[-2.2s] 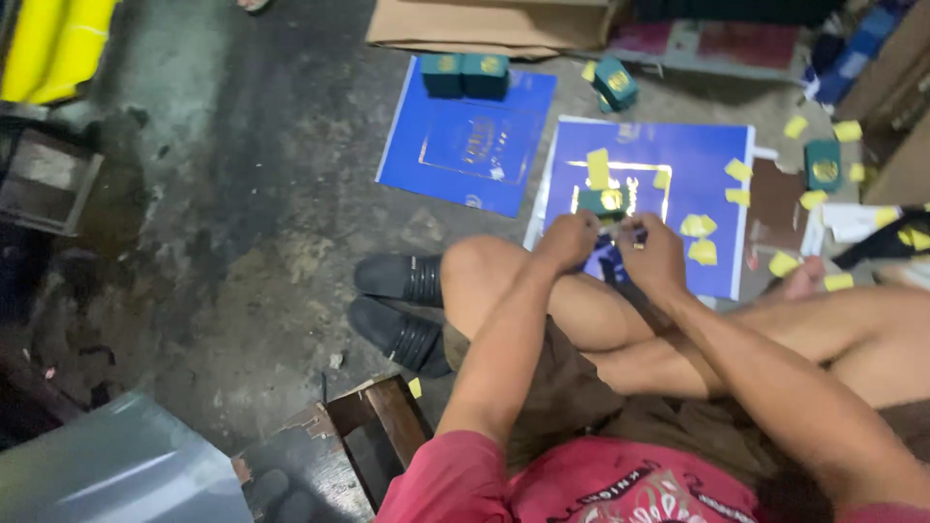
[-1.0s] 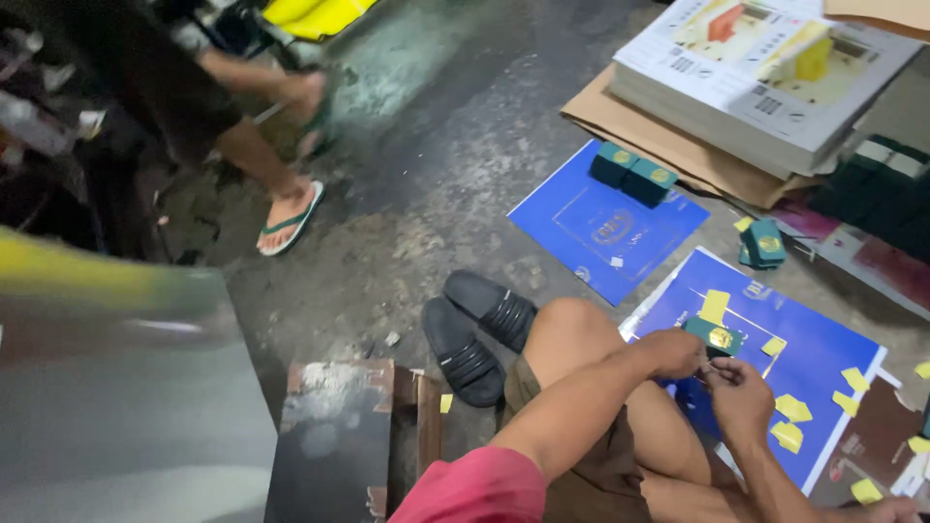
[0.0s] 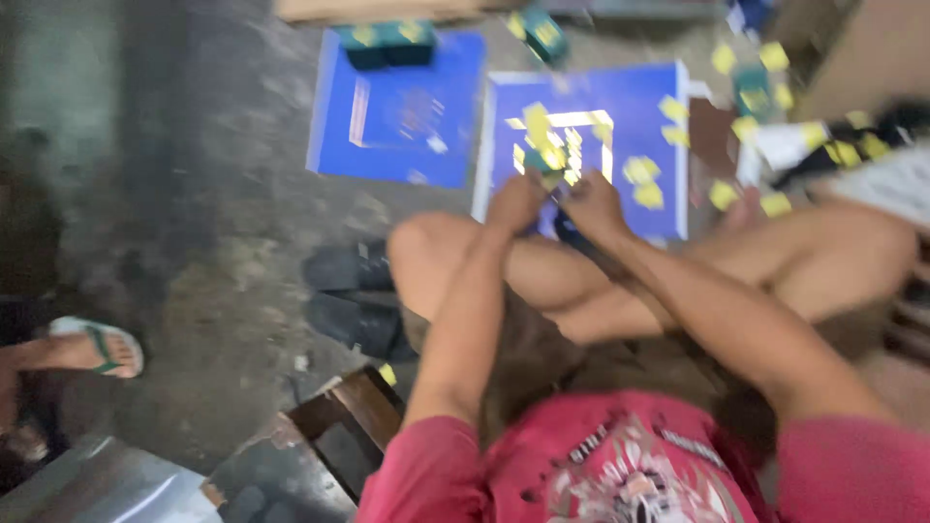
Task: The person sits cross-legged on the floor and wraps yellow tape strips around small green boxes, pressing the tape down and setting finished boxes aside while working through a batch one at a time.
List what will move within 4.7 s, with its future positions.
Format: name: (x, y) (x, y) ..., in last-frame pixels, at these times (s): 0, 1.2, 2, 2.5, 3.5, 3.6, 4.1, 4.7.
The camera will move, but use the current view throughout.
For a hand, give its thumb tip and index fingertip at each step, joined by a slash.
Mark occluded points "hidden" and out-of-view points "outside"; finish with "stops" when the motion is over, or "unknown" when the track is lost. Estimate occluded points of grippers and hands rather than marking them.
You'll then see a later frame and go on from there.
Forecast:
long yellow tape strip: (542, 142) (542, 128) (538, 123) (537, 124) (536, 127) (535, 129) (546, 182) (546, 182)
small yellow tape backing scrap: hidden hidden hidden hidden (624, 141) (645, 144) hidden hidden
left hand: (540, 187)/(535, 187) (538, 170)/(537, 175) (523, 163)/(533, 165) (547, 174)/(555, 182) (543, 179)/(559, 188) (542, 176)/(557, 186) (524, 185)/(502, 147) (528, 177)/(522, 141)
right hand: (558, 194)/(571, 192) (570, 180)/(560, 181) (560, 185)/(562, 179) (556, 186)/(556, 179) (621, 151)/(625, 141) (645, 145)/(659, 135) (569, 170)/(560, 145) (558, 165)/(554, 150)

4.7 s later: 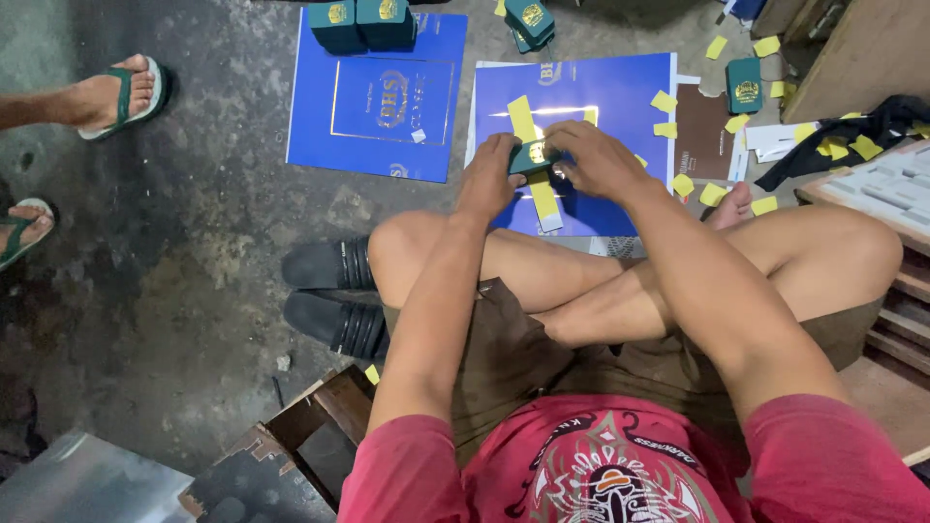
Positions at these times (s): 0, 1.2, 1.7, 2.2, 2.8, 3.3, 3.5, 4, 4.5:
small green box with gold logo: (533, 155) (537, 145) (537, 146) (539, 144) (538, 144) (540, 138) (542, 138) (534, 134) (540, 144)
left hand: (524, 180)/(518, 143) (515, 174)/(512, 149) (519, 176)/(517, 148) (519, 169)/(516, 143) (521, 167)/(519, 138) (518, 166)/(520, 135) (518, 166)/(519, 138) (517, 135)/(512, 153) (514, 146)/(510, 166)
right hand: (555, 170)/(552, 155) (559, 154)/(547, 148) (561, 160)/(551, 150) (563, 153)/(550, 143) (562, 156)/(548, 143) (550, 139)/(569, 131) (549, 141)/(563, 147) (544, 141)/(554, 153) (546, 145)/(560, 158)

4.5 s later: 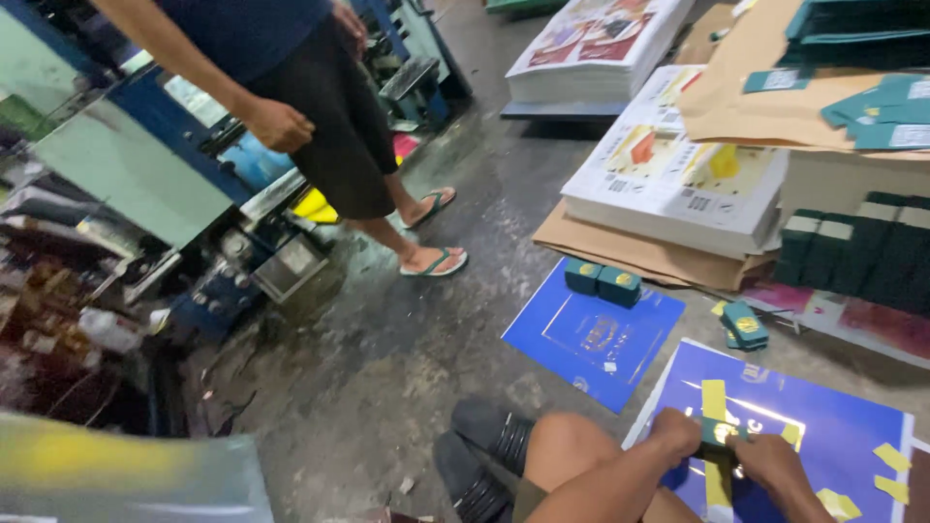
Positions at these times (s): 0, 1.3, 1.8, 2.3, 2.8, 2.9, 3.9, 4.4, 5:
left hand: (693, 423)/(683, 439) (698, 450)/(694, 440) (696, 443)/(696, 441) (709, 440)/(698, 437) (713, 444)/(703, 428) (712, 444)/(702, 429) (715, 451)/(706, 436) stops
right hand: (729, 439)/(742, 460) (726, 441)/(751, 435) (744, 467)/(729, 440) (746, 464)/(730, 434) (740, 441)/(733, 432) (739, 417)/(731, 409) (718, 405)/(711, 388) (714, 394)/(713, 386) (724, 409)/(718, 404)

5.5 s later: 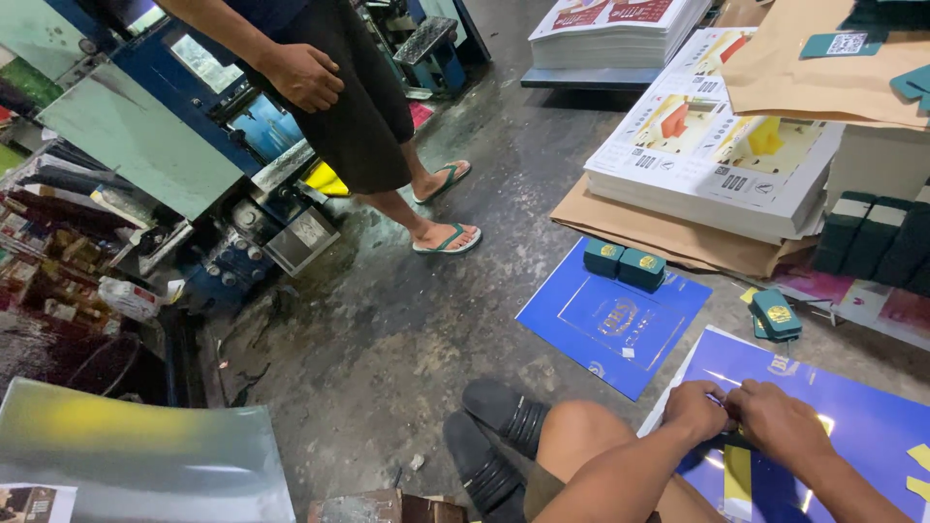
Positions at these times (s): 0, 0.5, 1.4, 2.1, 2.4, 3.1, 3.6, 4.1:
long yellow tape strip: (737, 462) (735, 461) (734, 456) (737, 458) (732, 457) (732, 456) (731, 447) (720, 444)
left hand: (726, 423)/(724, 409) (722, 421)/(727, 411) (725, 429)/(724, 421) (725, 433)/(722, 426) (720, 430)/(719, 423) (714, 425)/(716, 424) (714, 426)/(716, 422) (707, 436)/(706, 422)
right hand: (740, 419)/(736, 412) (754, 434)/(741, 425) (754, 439)/(746, 419) (757, 447)/(741, 421) (753, 448)/(737, 419) (748, 469)/(760, 461) (748, 468)/(741, 444) (741, 450)/(745, 442)

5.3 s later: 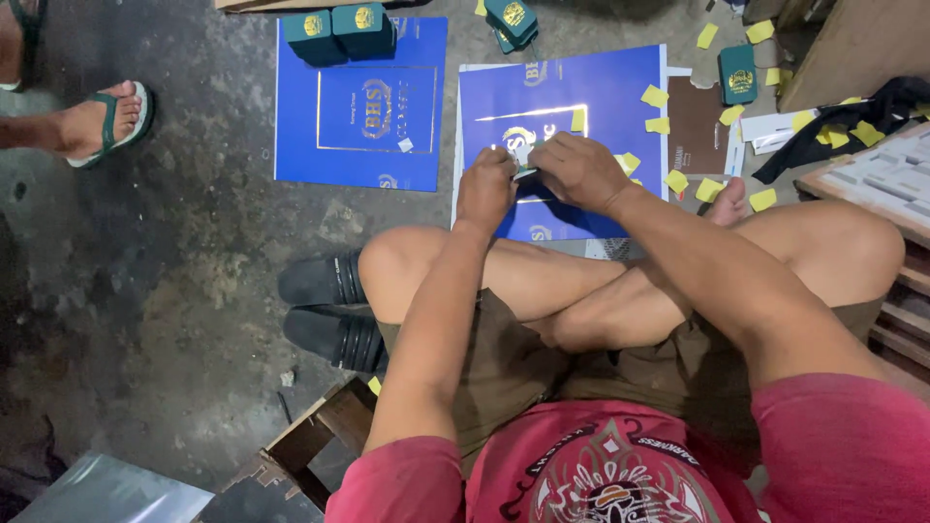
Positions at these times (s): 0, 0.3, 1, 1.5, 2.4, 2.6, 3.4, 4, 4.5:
left hand: (514, 183)/(513, 175) (515, 179)/(513, 179) (520, 173)/(512, 171) (517, 169)/(512, 165) (526, 177)/(508, 152) (524, 177)/(508, 156) (528, 179)/(515, 169) (530, 156)/(494, 163) (524, 154)/(509, 174)
right hand: (537, 164)/(533, 160) (538, 169)/(534, 163) (533, 166)/(538, 164) (532, 163)/(540, 158) (531, 154)/(558, 156) (524, 147)/(550, 157) (531, 144)/(542, 149) (534, 152)/(552, 128) (536, 149)/(554, 126)

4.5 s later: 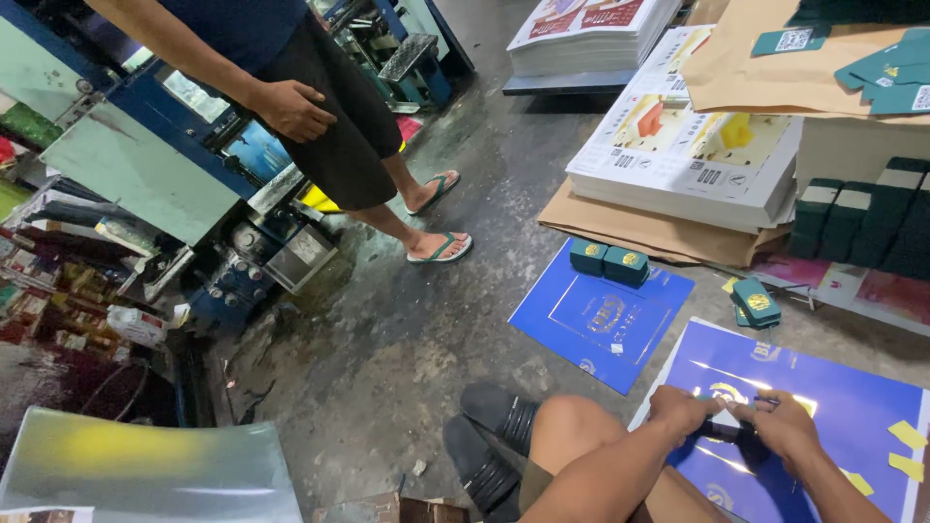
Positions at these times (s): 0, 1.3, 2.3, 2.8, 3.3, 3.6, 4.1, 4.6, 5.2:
small green box with gold logo: (725, 421) (740, 416) (850, 199) (849, 184) (854, 191) stops
long yellow tape strip: (724, 417) (740, 415) (851, 194) (850, 180) (854, 188) stops
left hand: (720, 403)/(695, 412) (742, 401)/(713, 388) (719, 361)/(713, 352) (725, 366)/(722, 356) (724, 380)/(717, 364) (728, 397)/(728, 388) (728, 490)/(740, 489) outside outside
right hand: (732, 407)/(758, 400) (746, 420)/(766, 425) (858, 201)/(848, 216) (858, 194)/(847, 204) (911, 211)/(908, 203) (872, 245)/(866, 238) unknown

